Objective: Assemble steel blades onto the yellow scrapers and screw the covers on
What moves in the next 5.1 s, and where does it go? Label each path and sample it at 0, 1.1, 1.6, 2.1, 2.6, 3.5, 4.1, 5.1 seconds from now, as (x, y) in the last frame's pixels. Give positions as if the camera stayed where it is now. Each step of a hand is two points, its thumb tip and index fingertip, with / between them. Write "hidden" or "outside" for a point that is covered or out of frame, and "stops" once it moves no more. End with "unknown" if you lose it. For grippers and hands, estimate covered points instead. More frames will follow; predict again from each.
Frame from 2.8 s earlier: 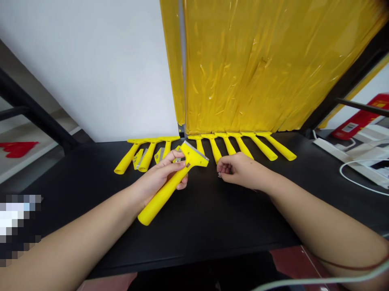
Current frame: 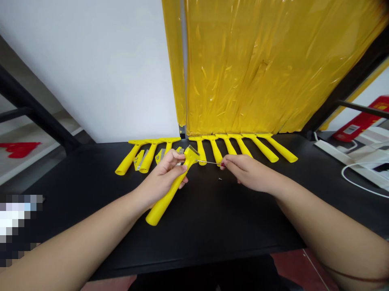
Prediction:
yellow scraper with blade and cover: (173, 188) (171, 183) (171, 181) (171, 180) (171, 181) (171, 180) (173, 181) (174, 187)
thin red-handled screwdriver: (219, 164) (216, 156) (216, 158) (217, 158) (217, 159) (215, 159) (212, 165) (218, 178)
left hand: (190, 167)/(182, 162) (184, 161)/(177, 157) (183, 161)/(176, 158) (182, 160)/(175, 157) (182, 160)/(175, 157) (182, 161)/(174, 159) (186, 166)/(176, 165) (190, 166)/(183, 162)
right hand: (223, 165)/(223, 171) (219, 158)/(222, 163) (217, 159)/(220, 167) (218, 157)/(222, 166) (218, 157)/(221, 168) (213, 161)/(218, 170) (211, 166)/(213, 175) (218, 180)/(217, 184)

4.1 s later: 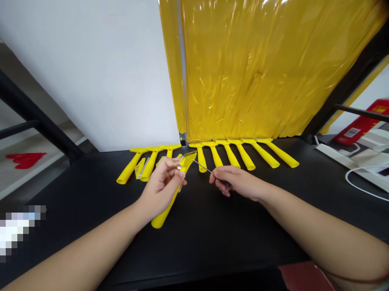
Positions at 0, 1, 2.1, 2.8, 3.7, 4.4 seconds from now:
yellow scraper with blade and cover: (174, 191) (175, 197) (181, 212) (175, 197) stops
thin red-handled screwdriver: (212, 173) (219, 185) hidden (211, 172) (214, 172) (215, 166)
left hand: (186, 174)/(177, 174) (190, 175)/(183, 171) (206, 191)/(199, 189) (191, 172)/(185, 169) stops
right hand: (212, 174)/(214, 183) (219, 188)/(218, 192) (206, 184)/(215, 180) (221, 180)/(213, 181) (212, 179)/(216, 174) (214, 166)/(218, 174)

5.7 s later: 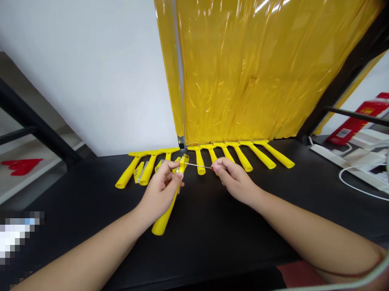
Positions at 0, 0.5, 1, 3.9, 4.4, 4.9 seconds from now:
yellow scraper with blade and cover: (173, 198) (173, 188) (173, 177) hidden (185, 165) (186, 164)
thin red-handled screwdriver: (211, 167) (211, 173) (210, 173) (207, 203) stops
right hand: (213, 167)/(214, 174) (211, 168)/(222, 182) (211, 171)/(220, 186) (203, 177)/(198, 175) (204, 178)/(198, 176) (204, 180)/(198, 177)

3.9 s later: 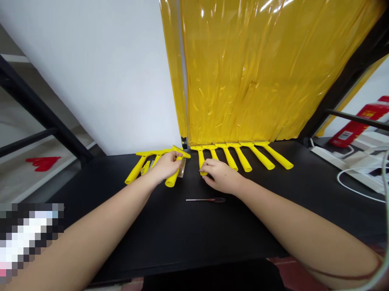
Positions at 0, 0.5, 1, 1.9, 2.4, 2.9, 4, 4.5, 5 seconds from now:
thin red-handled screwdriver: (208, 200) (208, 200) (208, 200) (208, 200) (208, 200) (208, 200) (208, 200) (208, 200) (199, 213)
yellow scraper handle: (172, 156) (172, 156) (172, 156) (170, 163) (171, 161) (174, 156) (225, 151) (222, 161) (211, 198)
steel blade: (182, 168) (182, 168) (182, 168) (182, 168) (182, 168) (182, 168) (181, 169) (186, 179) (192, 192)
yellow blade cover: hidden hidden (179, 167) (179, 167) (179, 167) (179, 167) (177, 172) (180, 184) (185, 198)
right hand: (204, 176)/(199, 174) (205, 177)/(200, 175) (205, 179)/(200, 176) (205, 179)/(200, 176) (205, 179)/(200, 177) (203, 175)/(199, 170) (224, 141)/(223, 150) (221, 167)/(220, 168) (222, 206)/(223, 202)

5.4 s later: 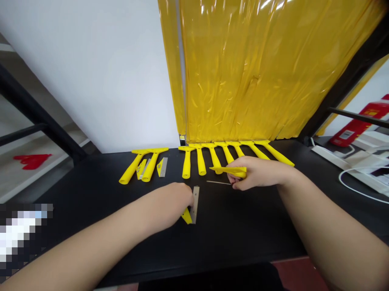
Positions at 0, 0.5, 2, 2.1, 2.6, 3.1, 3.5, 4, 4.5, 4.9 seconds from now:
thin red-handled screwdriver: (226, 184) (224, 181) (199, 191) (193, 193) stops
yellow scraper handle: (233, 171) (229, 171) (227, 165) (224, 166) (200, 174) (194, 185) (188, 184) (186, 180) (185, 182) (188, 183)
steel blade: (195, 205) (229, 213) (229, 217) stops
yellow blade cover: (187, 215) (222, 199) (224, 206) (224, 206) (224, 206) (220, 202) (220, 198) (220, 195) (218, 192) (221, 193)
left hand: (181, 207)/(189, 215) (221, 221)/(224, 225) (196, 190)/(200, 190) (200, 182)/(203, 184) (198, 186)/(197, 185) (193, 193)/(196, 183) (186, 190)/(189, 181) (189, 187)/(188, 178) (190, 187)/(189, 179) (189, 188)/(192, 179)
right hand: (238, 187)/(238, 185) (233, 184)/(235, 184) (224, 140)/(223, 151) (222, 142)/(222, 153) (223, 199)/(218, 190) (226, 205)/(225, 197) (227, 201)/(223, 194) (225, 191)/(223, 187) (227, 188)/(223, 188) (234, 221)/(227, 213)

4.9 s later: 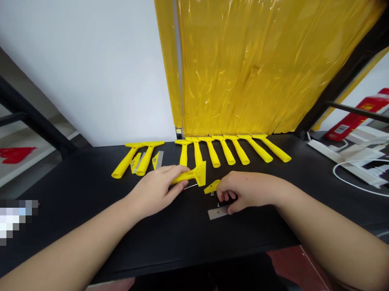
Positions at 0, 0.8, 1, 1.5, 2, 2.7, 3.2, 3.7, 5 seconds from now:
yellow scraper handle: (184, 176) (183, 176) (183, 177) (183, 177) (183, 177) (184, 179) (188, 183) (188, 186) (185, 186)
steel blade: (224, 211) (217, 186) (216, 179) (215, 169) (217, 168) (213, 174) (209, 177) (210, 183) (204, 182)
yellow blade cover: (213, 187) (213, 187) (213, 187) (213, 187) (213, 187) (213, 187) (213, 187) hidden (209, 174)
left hand: (186, 181)/(189, 173) (183, 181)/(186, 174) (183, 181)/(187, 174) (182, 182)/(186, 174) (183, 182)/(187, 174) (185, 183)/(188, 175) (189, 188)/(193, 179) (186, 194)/(209, 188) (185, 189)/(194, 177)
right hand: (231, 213)/(224, 206) (213, 192)/(216, 188) (210, 185)/(215, 181) (215, 168)/(213, 168) (211, 164)/(214, 166) (206, 169)/(213, 169) (201, 174)/(207, 174) (201, 175)/(208, 179) (209, 172)/(215, 166)

